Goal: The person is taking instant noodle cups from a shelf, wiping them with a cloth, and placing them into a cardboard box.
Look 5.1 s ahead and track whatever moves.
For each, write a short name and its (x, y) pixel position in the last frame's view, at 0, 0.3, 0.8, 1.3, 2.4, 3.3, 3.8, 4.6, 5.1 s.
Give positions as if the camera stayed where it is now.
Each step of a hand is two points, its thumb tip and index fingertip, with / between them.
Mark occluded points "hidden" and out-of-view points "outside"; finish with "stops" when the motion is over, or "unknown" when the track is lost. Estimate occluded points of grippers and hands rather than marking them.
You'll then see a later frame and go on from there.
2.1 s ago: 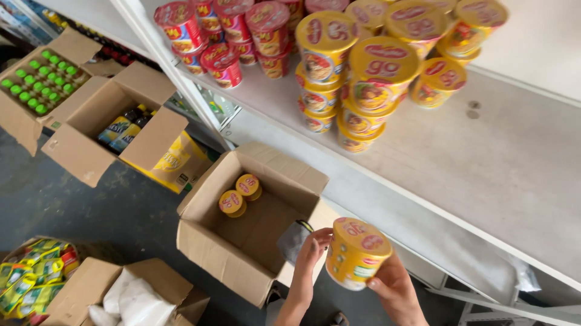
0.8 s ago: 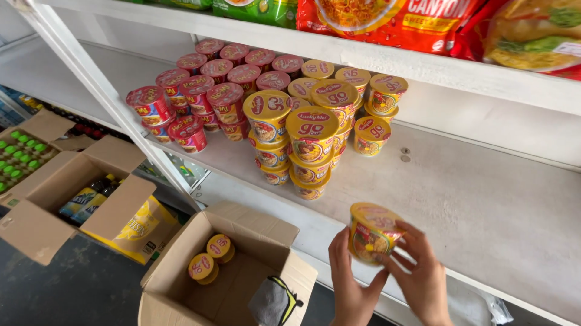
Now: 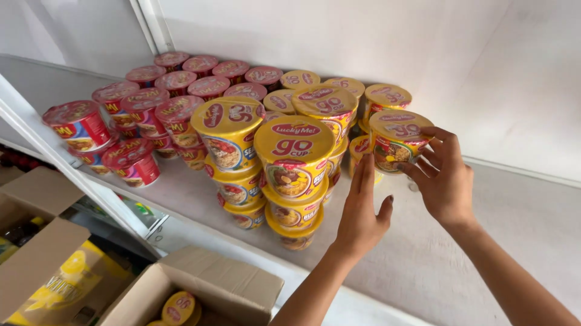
yellow Lucky Me noodle cup: (399, 140) (388, 135) (379, 138) (363, 150) stops
left hand: (392, 201)/(367, 154) (381, 191)/(359, 149) (377, 195)/(357, 154) (374, 221)/(364, 183) outside outside/(165, 312) outside/(159, 325) outside outside
right hand: (403, 163)/(425, 132) (392, 159)/(412, 125) (388, 159)/(403, 128) (386, 198)/(421, 145) outside outside unknown

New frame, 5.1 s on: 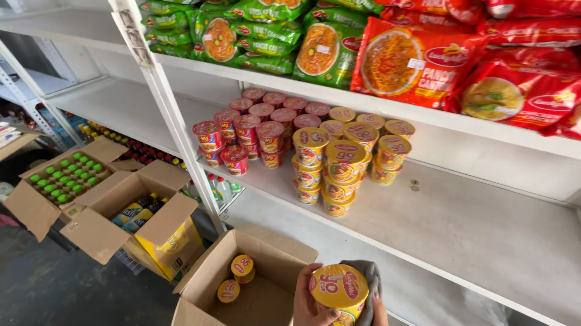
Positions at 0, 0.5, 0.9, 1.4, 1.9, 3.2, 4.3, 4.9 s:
yellow Lucky Me noodle cup: (338, 294) (376, 298) (375, 309) outside (373, 313) (283, 296) (267, 271) (321, 284)
gray cloth with black and yellow trim: (367, 283) (400, 292) (405, 320) (399, 310) outside outside (290, 296) (290, 296)
left hand: (334, 305)/(320, 262) (358, 290)/(344, 275) outside/(370, 286) outside/(353, 274) outside/(357, 281) (303, 316)/(272, 284) (265, 281)/(268, 273) (291, 272)/(303, 261)
right hand: (370, 294)/(366, 275) (404, 299)/(388, 282) outside/(406, 305) (411, 323)/(387, 309) (410, 325)/(396, 318) outside/(324, 312) (281, 298)/(293, 282) (314, 310)/(337, 297)

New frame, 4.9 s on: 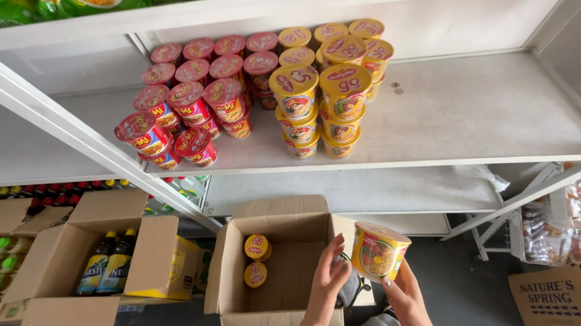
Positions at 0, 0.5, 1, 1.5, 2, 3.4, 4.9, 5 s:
yellow Lucky Me noodle cup: (378, 252) (400, 224) (399, 132) (376, 107) (366, 102) (366, 99) hidden hidden
gray cloth with black and yellow trim: (350, 283) (350, 283) hidden hidden hidden hidden (347, 299) (341, 298)
left hand: (346, 262)/(340, 236) (399, 244)/(379, 215) (395, 156)/(377, 130) (379, 125)/(355, 103) (379, 129)/(351, 109) (377, 135)/(354, 113) (325, 284)/(332, 293) (319, 281)/(326, 289)
right hand: (381, 278)/(386, 247) (399, 251)/(411, 216) (401, 158)/(414, 129) (380, 128)/(386, 102) (374, 121)/(381, 98) (367, 123)/(389, 83) (332, 305)/(317, 270) (330, 299)/(315, 270)

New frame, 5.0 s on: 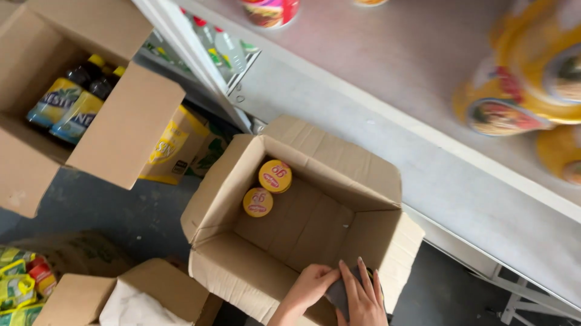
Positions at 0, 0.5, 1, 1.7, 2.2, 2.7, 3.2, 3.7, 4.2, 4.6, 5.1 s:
yellow Lucky Me noodle cup: (275, 177) (270, 166) (275, 165) (285, 228) (334, 264) (346, 254) (346, 271) (352, 269) (332, 258) (322, 256) (347, 266)
gray cloth with black and yellow trim: (347, 292) (314, 245) (326, 237) (286, 252) (362, 257) (374, 277) (382, 280) (368, 311) (402, 288) (340, 272) (376, 311)
left hand: (338, 269)/(341, 282) (288, 187)/(269, 158) (285, 182)/(274, 154) (297, 245)/(268, 213) (329, 298)/(306, 222) (349, 273)/(316, 235) (353, 314)/(342, 251) (374, 302)/(335, 240) (347, 284)/(311, 229) (337, 278)/(331, 246) (356, 295)/(331, 240)
right hand: (342, 304)/(344, 261) (323, 228)/(314, 225) (352, 221)/(341, 218) (288, 274)/(309, 229) (377, 240)/(344, 229) (393, 261)/(369, 240) (397, 261)/(371, 234) (385, 295)/(375, 282) outside/(402, 305) (318, 289)/(332, 252) (363, 318)/(372, 293)

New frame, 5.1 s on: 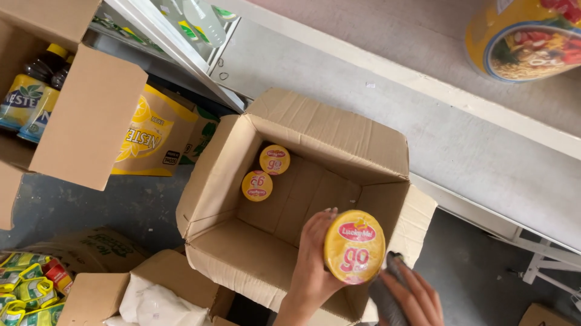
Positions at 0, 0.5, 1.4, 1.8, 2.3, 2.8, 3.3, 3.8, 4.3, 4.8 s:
yellow Lucky Me noodle cup: (354, 247) (347, 228) (450, 251) (554, 285) outside outside outside outside outside outside
gray cloth with black and yellow trim: (390, 292) (393, 248) (415, 253) stops
left hand: (367, 277)/(335, 221) (371, 266)/(326, 205) (413, 292)/(400, 245) (519, 290)/(488, 232) outside outside outside outside outside outside
right hand: (377, 299)/(385, 273) (377, 260)/(405, 229) (421, 281)/(461, 237) (508, 302)/(507, 249) outside outside outside outside outside outside

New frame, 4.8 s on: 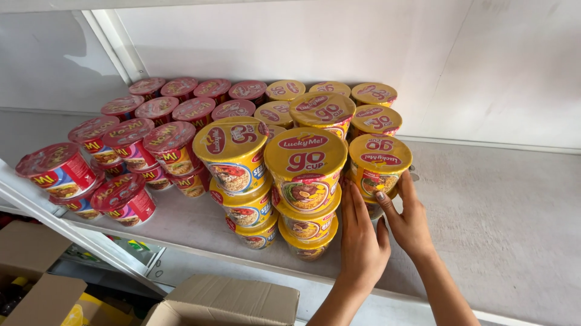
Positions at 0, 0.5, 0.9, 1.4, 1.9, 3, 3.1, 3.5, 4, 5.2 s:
left hand: (383, 220)/(353, 184) (381, 228)/(353, 189) (357, 320)/(350, 279) outside outside outside outside outside outside outside
right hand: (378, 193)/(396, 167) (391, 227)/(414, 201) (370, 299)/(377, 264) outside outside outside outside outside outside outside

